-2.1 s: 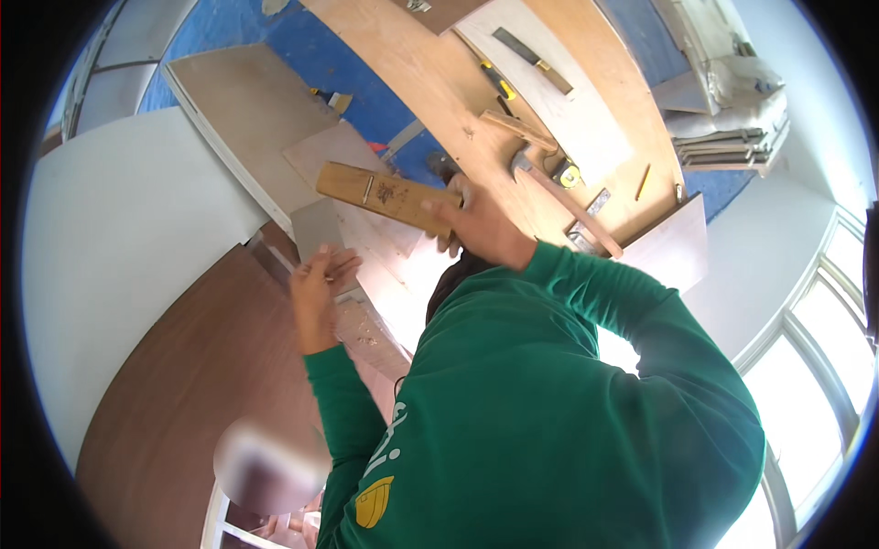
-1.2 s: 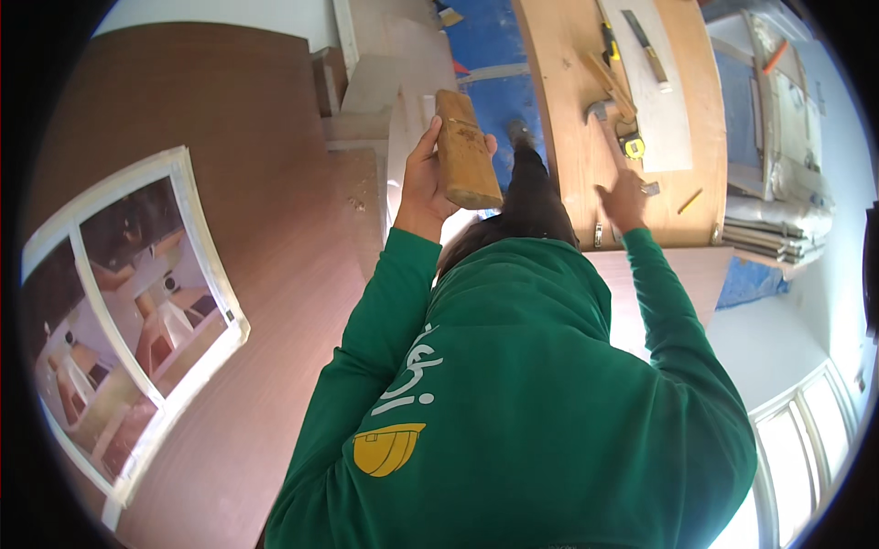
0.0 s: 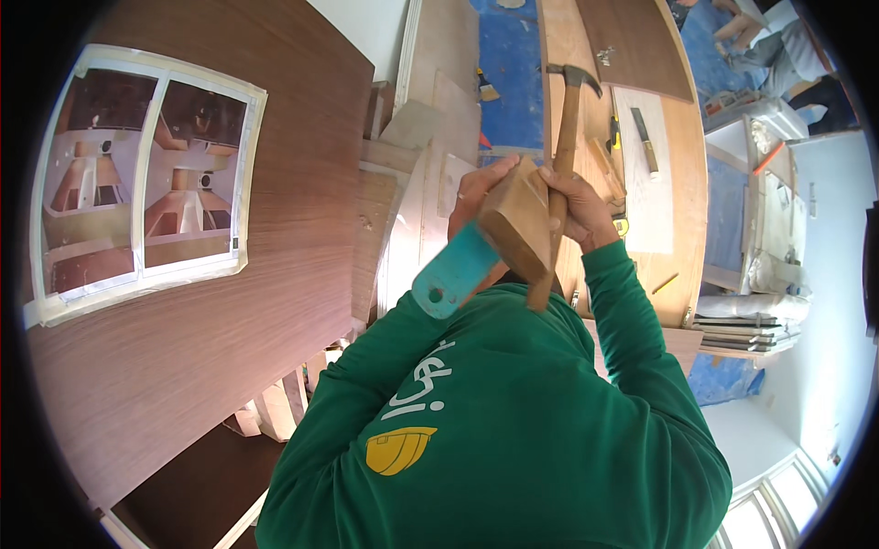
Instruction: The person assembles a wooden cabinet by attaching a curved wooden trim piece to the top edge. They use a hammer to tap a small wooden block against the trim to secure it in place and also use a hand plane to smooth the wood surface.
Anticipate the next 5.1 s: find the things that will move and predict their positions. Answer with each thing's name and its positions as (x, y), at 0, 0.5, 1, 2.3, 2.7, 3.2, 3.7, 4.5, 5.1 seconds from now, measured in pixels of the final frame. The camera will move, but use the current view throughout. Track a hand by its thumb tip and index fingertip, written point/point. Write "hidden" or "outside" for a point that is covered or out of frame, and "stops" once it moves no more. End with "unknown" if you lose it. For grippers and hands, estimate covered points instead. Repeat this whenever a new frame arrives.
wooden hand plane with teal blade: (516, 217) (480, 147) (489, 131) (545, 167) (519, 150) (477, 156) (462, 128) (454, 163) (453, 167)
claw hammer with wooden handle: (563, 167) (556, 217) (583, 199) (615, 167) (572, 163) (610, 220) (583, 227) (539, 285) (537, 280)
left hand: (542, 219)/(512, 156) (496, 180)/(492, 153) (448, 111)/(479, 100) (507, 148)/(549, 121) (541, 195)/(537, 172) (445, 141)/(442, 99) (450, 147)/(425, 94) (459, 170)/(468, 165) (461, 175)/(469, 173)
right hand: (548, 168)/(533, 170) (549, 190)/(529, 184) (566, 196)/(536, 171) (591, 210)/(583, 187) (549, 236)/(546, 208) (580, 248)/(581, 259) (562, 273)/(569, 287) (529, 292)/(540, 273) (533, 285)/(540, 271)

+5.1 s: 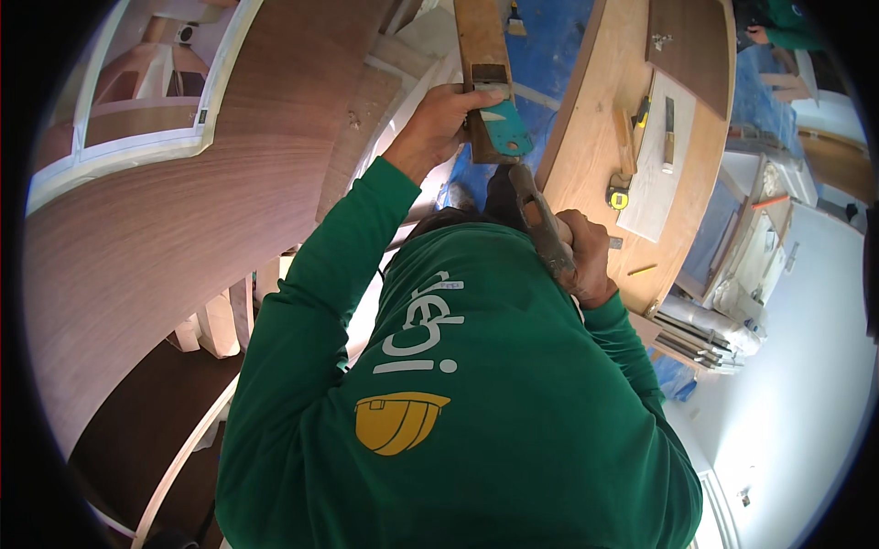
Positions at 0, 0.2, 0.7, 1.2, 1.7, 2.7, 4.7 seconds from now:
wooden hand plane with teal blade: (488, 82) (486, 80) (499, 83) (524, 27) (531, 12) (488, 61) (424, 49)
claw hammer with wooden handle: (547, 231) (545, 223) (538, 155) (561, 211) (564, 209) (553, 201) hidden
left hand: (496, 93)/(501, 95) (495, 96)/(500, 95) (467, 78)/(497, 98) outside (488, 3)/outside (496, 72)/(505, 71) (391, 93)/(379, 66)
right hand: (548, 237)/(551, 222) (549, 232)/(552, 222) (550, 179)/(559, 181) (562, 214)/(564, 234) (565, 212)/(567, 234) (553, 221)/(556, 210) (510, 50)/outside

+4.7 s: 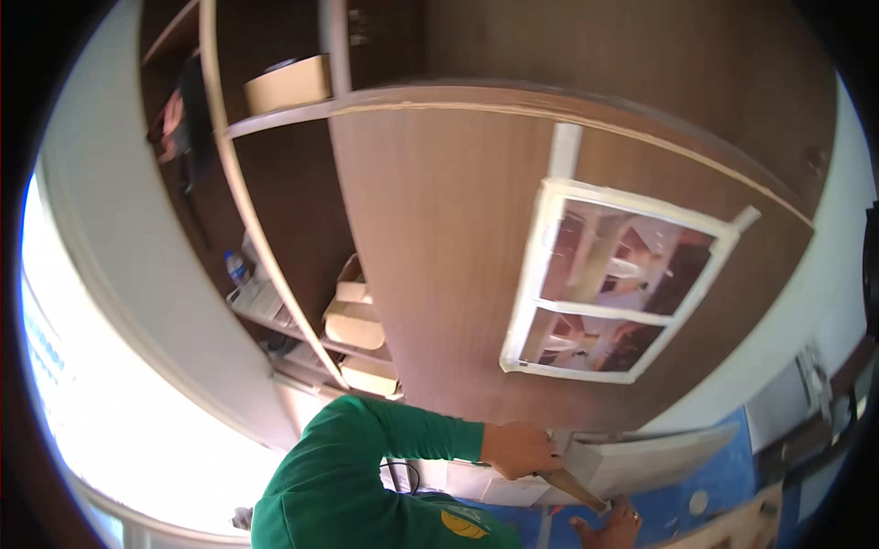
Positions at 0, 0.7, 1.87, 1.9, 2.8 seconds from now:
wooden hand plane with teal blade: (566, 483) (348, 112) (364, 94) (363, 92) (354, 108)
left hand: (534, 473)/(551, 462) (297, 138)/(292, 73) (297, 74)/(302, 90) (296, 70)/(302, 89) (288, 67)/(287, 69)
right hand: (576, 523)/(618, 489) (443, 168)/(488, 88) (409, 122)/(417, 72) (410, 120)/(414, 69) (381, 130)/(421, 90)

